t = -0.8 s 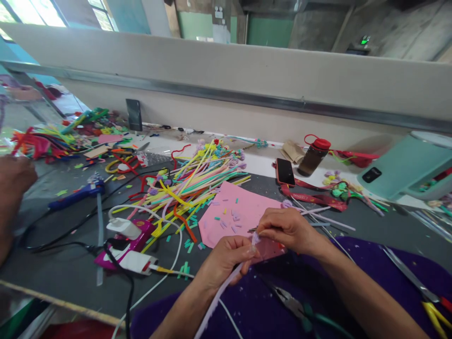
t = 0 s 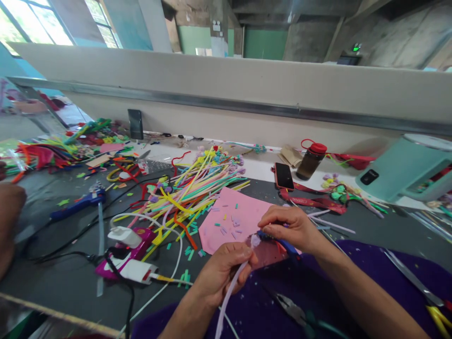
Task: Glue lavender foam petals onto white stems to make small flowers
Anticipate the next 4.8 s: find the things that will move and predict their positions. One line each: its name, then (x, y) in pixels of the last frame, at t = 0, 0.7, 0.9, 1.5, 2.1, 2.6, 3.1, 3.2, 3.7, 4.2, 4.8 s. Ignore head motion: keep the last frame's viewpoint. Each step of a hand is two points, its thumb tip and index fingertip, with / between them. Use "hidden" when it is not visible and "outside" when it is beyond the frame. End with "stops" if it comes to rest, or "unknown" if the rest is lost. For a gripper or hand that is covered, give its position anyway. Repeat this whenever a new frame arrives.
left hand: (252, 249)/(255, 263) (250, 247)/(255, 260) (249, 247)/(252, 257) (257, 254)/(257, 265) (256, 253)/(256, 264) (256, 253)/(255, 264) (248, 246)/(252, 258) (248, 247)/(253, 261) (250, 251)/(252, 269) (255, 253)/(256, 270) (252, 268)/(251, 270)
right hand: (266, 230)/(259, 230) (264, 233)/(255, 227) (263, 231)/(255, 225) (261, 245)/(250, 238) (260, 246)/(248, 238) (258, 245)/(247, 234) (264, 223)/(259, 227) (263, 227)/(258, 229) (263, 247)/(248, 237) (261, 261)/(250, 252) (265, 240)/(254, 231)

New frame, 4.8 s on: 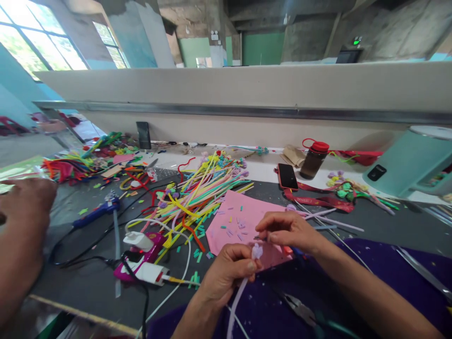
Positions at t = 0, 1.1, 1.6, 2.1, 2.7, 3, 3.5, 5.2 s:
lavender pipe-cleaner stem with flower head: (241, 288) (246, 285) (246, 285) (242, 282) (244, 286) (236, 287) (231, 293) (235, 286)
left hand: (257, 267)/(257, 269) (263, 259)/(261, 263) (264, 259)/(262, 265) (257, 250)/(254, 261) (260, 255)/(256, 263) (238, 253)/(239, 257) (233, 244)/(233, 248) (237, 241)/(237, 244)
right hand: (268, 239)/(258, 231) (263, 258)/(257, 249) (263, 263)/(256, 250) (265, 246)/(257, 236) (266, 251)/(256, 235) (310, 281)/(304, 278) outside/(340, 322) unknown

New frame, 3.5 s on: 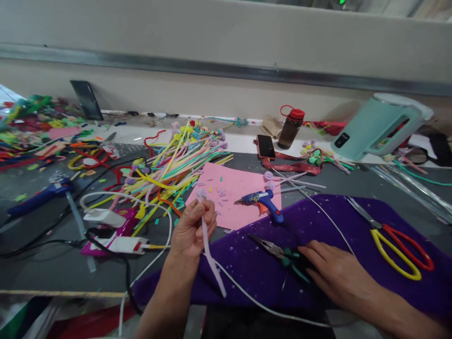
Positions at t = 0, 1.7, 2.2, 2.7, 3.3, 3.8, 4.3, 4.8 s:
lavender pipe-cleaner stem with flower head: (207, 247) (211, 241) (227, 289) (216, 282) (217, 269) (203, 275) (203, 302) (205, 301)
scissors with red and yellow handles: (375, 225) (375, 225) (328, 211) (248, 217) (231, 207) (221, 216) (211, 223) (217, 211)
left hand: (207, 206)/(207, 210) (211, 204)/(212, 207) (232, 259)/(231, 261) (216, 241)/(215, 252) (217, 224)/(216, 232) (195, 232)/(196, 240) (209, 271)/(207, 286) (207, 275)/(203, 289)

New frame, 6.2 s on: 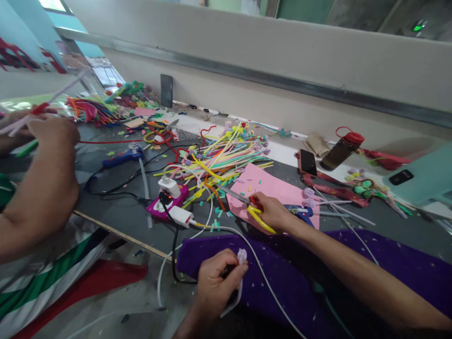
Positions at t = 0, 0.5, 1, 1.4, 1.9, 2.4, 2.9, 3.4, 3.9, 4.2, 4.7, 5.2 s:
lavender pipe-cleaner stem with flower head: (240, 286) (240, 285) (240, 286) (259, 265) (307, 238) (301, 232) (311, 238) (310, 244) (307, 243) (308, 243) (307, 244) (300, 237)
scissors with red and yellow handles: (248, 202) (249, 184) (286, 205) (321, 222) (328, 225) (314, 219) (311, 223) (313, 227) (312, 227) (312, 226) (311, 227) (328, 220)
left hand: (245, 265)/(240, 278) (244, 266)/(241, 277) (247, 266)/(241, 278) (263, 232)/(258, 240) (315, 215)/(304, 217) (299, 207)/(297, 215) (305, 212)/(304, 218) (306, 218)/(305, 222) (304, 217)/(304, 221) (306, 218)/(307, 220) (306, 218)/(304, 223) (294, 206)/(297, 214)
right hand: (252, 211)/(250, 201) (251, 198)/(251, 189) (285, 224)/(281, 204) (313, 244)/(306, 208) (330, 252)/(320, 211) (318, 246)/(314, 210) (317, 244)/(313, 209) (321, 249)/(314, 213) (320, 249)/(314, 214) (319, 247)/(313, 213) (319, 247)/(312, 215) (326, 241)/(320, 212)

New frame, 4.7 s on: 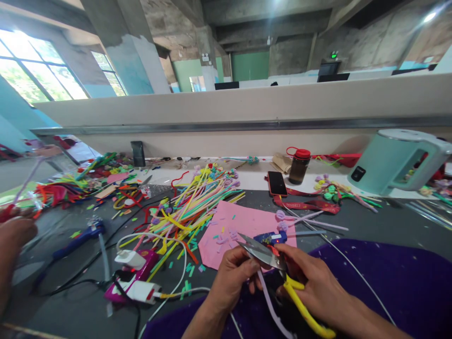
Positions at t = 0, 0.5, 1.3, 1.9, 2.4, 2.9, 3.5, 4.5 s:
lavender pipe-cleaner stem with flower head: (266, 293) (256, 288) (253, 289) (257, 294) (259, 309) (255, 310) (264, 326) (264, 318)
scissors with red and yellow handles: (278, 264) (287, 254) (279, 262) (282, 258) (297, 248) hidden hidden (346, 280)
left hand: (260, 262)/(264, 266) (247, 251)/(253, 259) (248, 257)/(253, 269) (253, 262)/(258, 275) (271, 274)/(269, 280) (264, 275)/(270, 284) (287, 289)/(285, 297) (286, 286)/(285, 296)
right hand: (291, 286)/(276, 250) (289, 280)/(279, 246) (288, 290)/(278, 249) (285, 286)/(279, 248) (295, 272)/(288, 240) unknown

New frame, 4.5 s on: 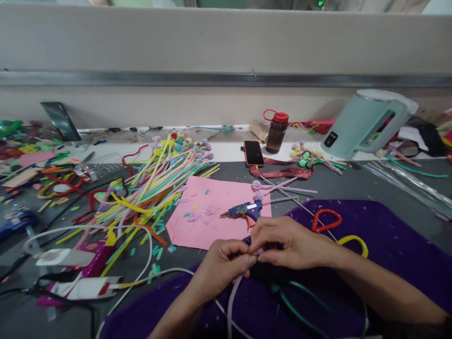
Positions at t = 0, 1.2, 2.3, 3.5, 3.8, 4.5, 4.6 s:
lavender pipe-cleaner stem with flower head: (232, 295) (230, 283) (221, 284) (221, 282) (221, 281) (218, 276) (218, 276)
left hand: (257, 258)/(256, 265) (249, 244)/(248, 253) (251, 249)/(250, 259) (242, 240)/(242, 253) (241, 238)/(240, 250) (233, 233)/(233, 246) (232, 233)/(233, 246)
right hand: (262, 259)/(250, 256) (268, 210)/(268, 216) (261, 250)/(252, 240) (261, 223)/(257, 227) (262, 222)/(265, 230) (262, 219)/(267, 235) (260, 227)/(254, 235)

